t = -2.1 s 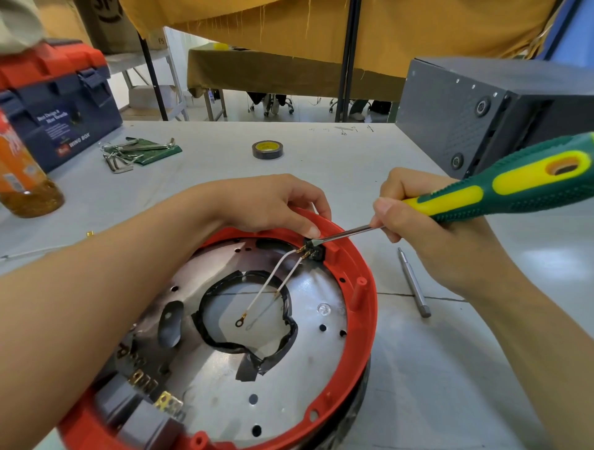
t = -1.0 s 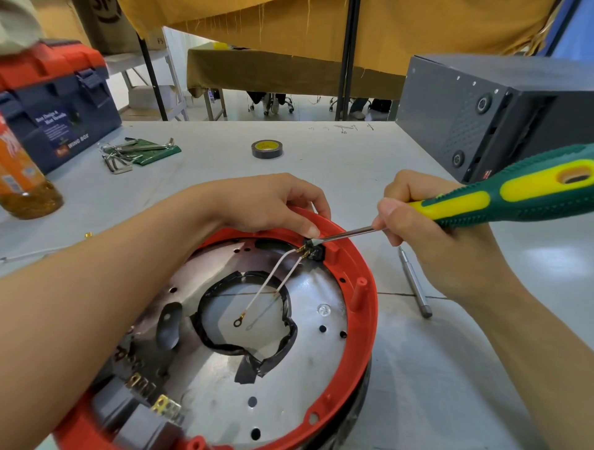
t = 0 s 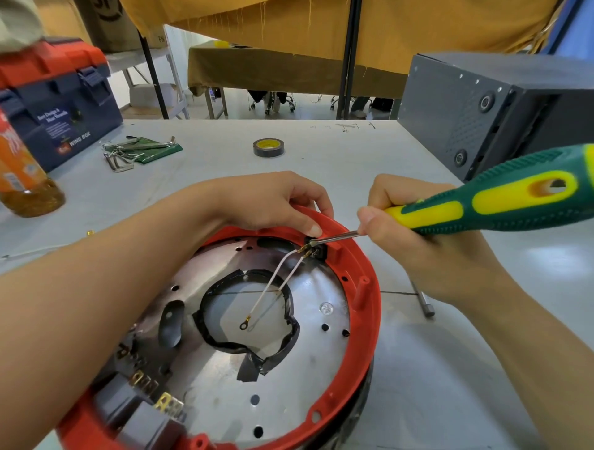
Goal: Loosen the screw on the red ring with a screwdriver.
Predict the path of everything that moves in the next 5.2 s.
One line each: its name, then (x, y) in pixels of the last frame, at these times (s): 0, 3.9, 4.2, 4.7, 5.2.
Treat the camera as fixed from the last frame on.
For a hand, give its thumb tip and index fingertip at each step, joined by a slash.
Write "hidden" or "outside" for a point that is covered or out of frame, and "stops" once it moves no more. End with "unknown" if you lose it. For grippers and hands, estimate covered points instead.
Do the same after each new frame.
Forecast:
green and yellow screwdriver: (450, 212) (461, 248) (463, 228) (455, 217) (460, 229)
right hand: (357, 211)/(387, 236) (365, 227)/(380, 259) (379, 215)/(396, 244) (378, 212)/(384, 240) (380, 213)/(396, 244)

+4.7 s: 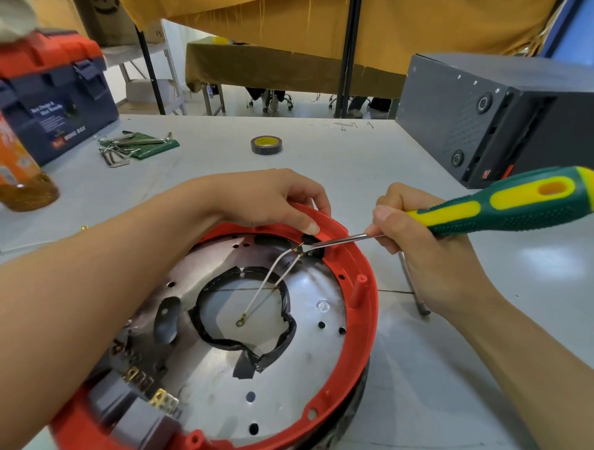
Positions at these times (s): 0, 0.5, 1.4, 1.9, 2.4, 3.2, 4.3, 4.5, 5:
green and yellow screwdriver: (452, 216) (457, 228) (458, 228) (458, 225) (458, 223) (457, 216) (455, 206) (451, 208) (462, 221)
right hand: (376, 210)/(381, 238) (378, 211)/(393, 243) (375, 213)/(383, 243) unknown

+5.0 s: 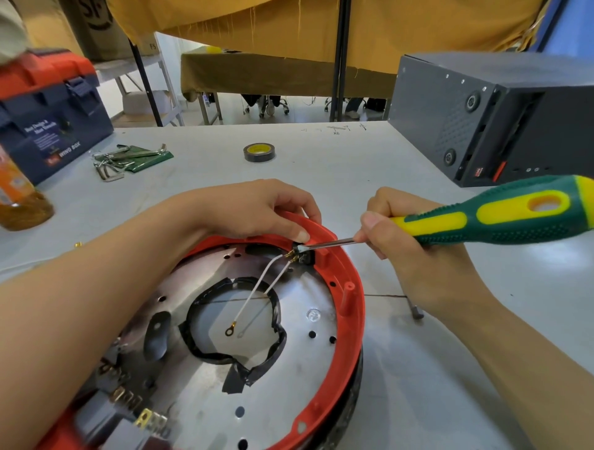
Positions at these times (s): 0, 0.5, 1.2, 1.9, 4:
green and yellow screwdriver: (445, 225) (443, 216) (444, 236) (442, 223) (439, 248)
right hand: (366, 215)/(375, 245) (367, 214)/(373, 242) (363, 220)/(374, 251) (365, 215)/(373, 244) (358, 234)/(368, 260)

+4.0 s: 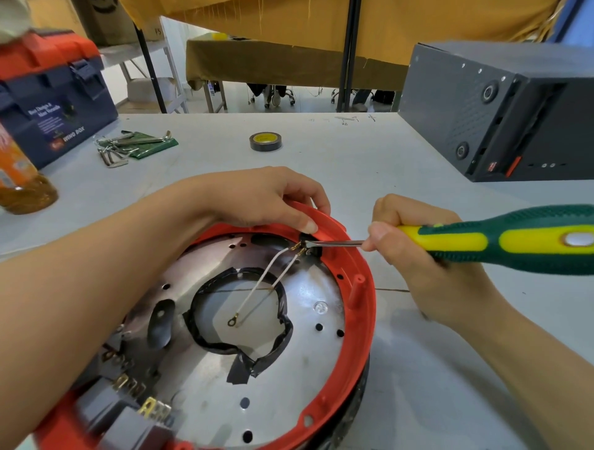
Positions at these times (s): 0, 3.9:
green and yellow screwdriver: (457, 242) (440, 246)
left hand: (318, 228)/(330, 223) (291, 258)/(277, 269)
right hand: (371, 225)/(379, 253) (318, 216)/(316, 247)

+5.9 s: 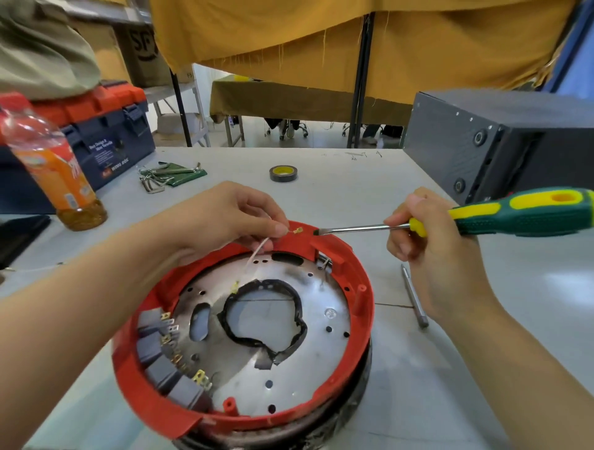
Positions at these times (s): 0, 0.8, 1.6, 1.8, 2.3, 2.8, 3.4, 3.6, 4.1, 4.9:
green and yellow screwdriver: (459, 219) (411, 238) (436, 235) (461, 215) (460, 223) (466, 223) (463, 224) (462, 223) (456, 224) (452, 224)
white wire with ring terminal: (258, 250) (128, 268) hidden hidden hidden hidden hidden hidden hidden hidden
short white wire with brass terminal: (327, 273) (327, 273) (327, 273) (327, 273) (322, 266) (318, 265) (317, 270) (312, 268) (316, 272) (310, 274)
left hand: (285, 234)/(286, 232) (142, 265)/(155, 260) (222, 217)/(227, 219) (286, 219)/(287, 216) (329, 273)/(321, 264) (307, 266)/(303, 266) (306, 273)/(310, 283) (299, 272)/(309, 280) (302, 267)/(301, 275) (301, 280)/(295, 280)
right hand: (401, 202)/(394, 230) (380, 218)/(380, 243) (392, 210)/(394, 233) (417, 195)/(418, 217) (415, 203)/(418, 223) (412, 206)/(418, 231) (412, 205)/(418, 232) (411, 205)/(418, 231) (407, 206)/(411, 231) (402, 206)/(409, 233)

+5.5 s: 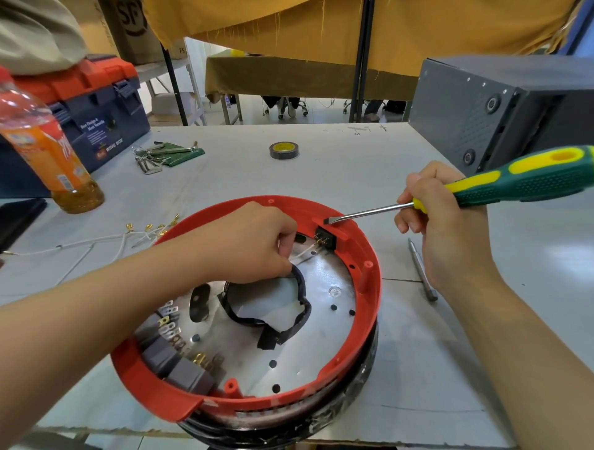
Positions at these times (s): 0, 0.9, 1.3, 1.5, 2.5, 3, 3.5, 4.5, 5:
green and yellow screwdriver: (466, 192) (463, 193) (463, 191) (462, 191) (425, 164) (394, 169) (419, 157) hidden hidden
short white wire with brass terminal: (304, 251) (298, 263) (306, 258) stops
left hand: (287, 260)/(284, 261) (317, 246)/(309, 248) (332, 196)/(333, 194) (343, 209)/(352, 210) (320, 231)/(345, 227) (321, 232)/(343, 229) (322, 233)/(346, 226) stops
right hand: (410, 177)/(417, 205) (405, 178)/(415, 206) (404, 178)/(415, 205) (404, 184)/(419, 208) (353, 188)/(385, 200) (314, 209)/(332, 188) (355, 181)/(381, 197) unknown

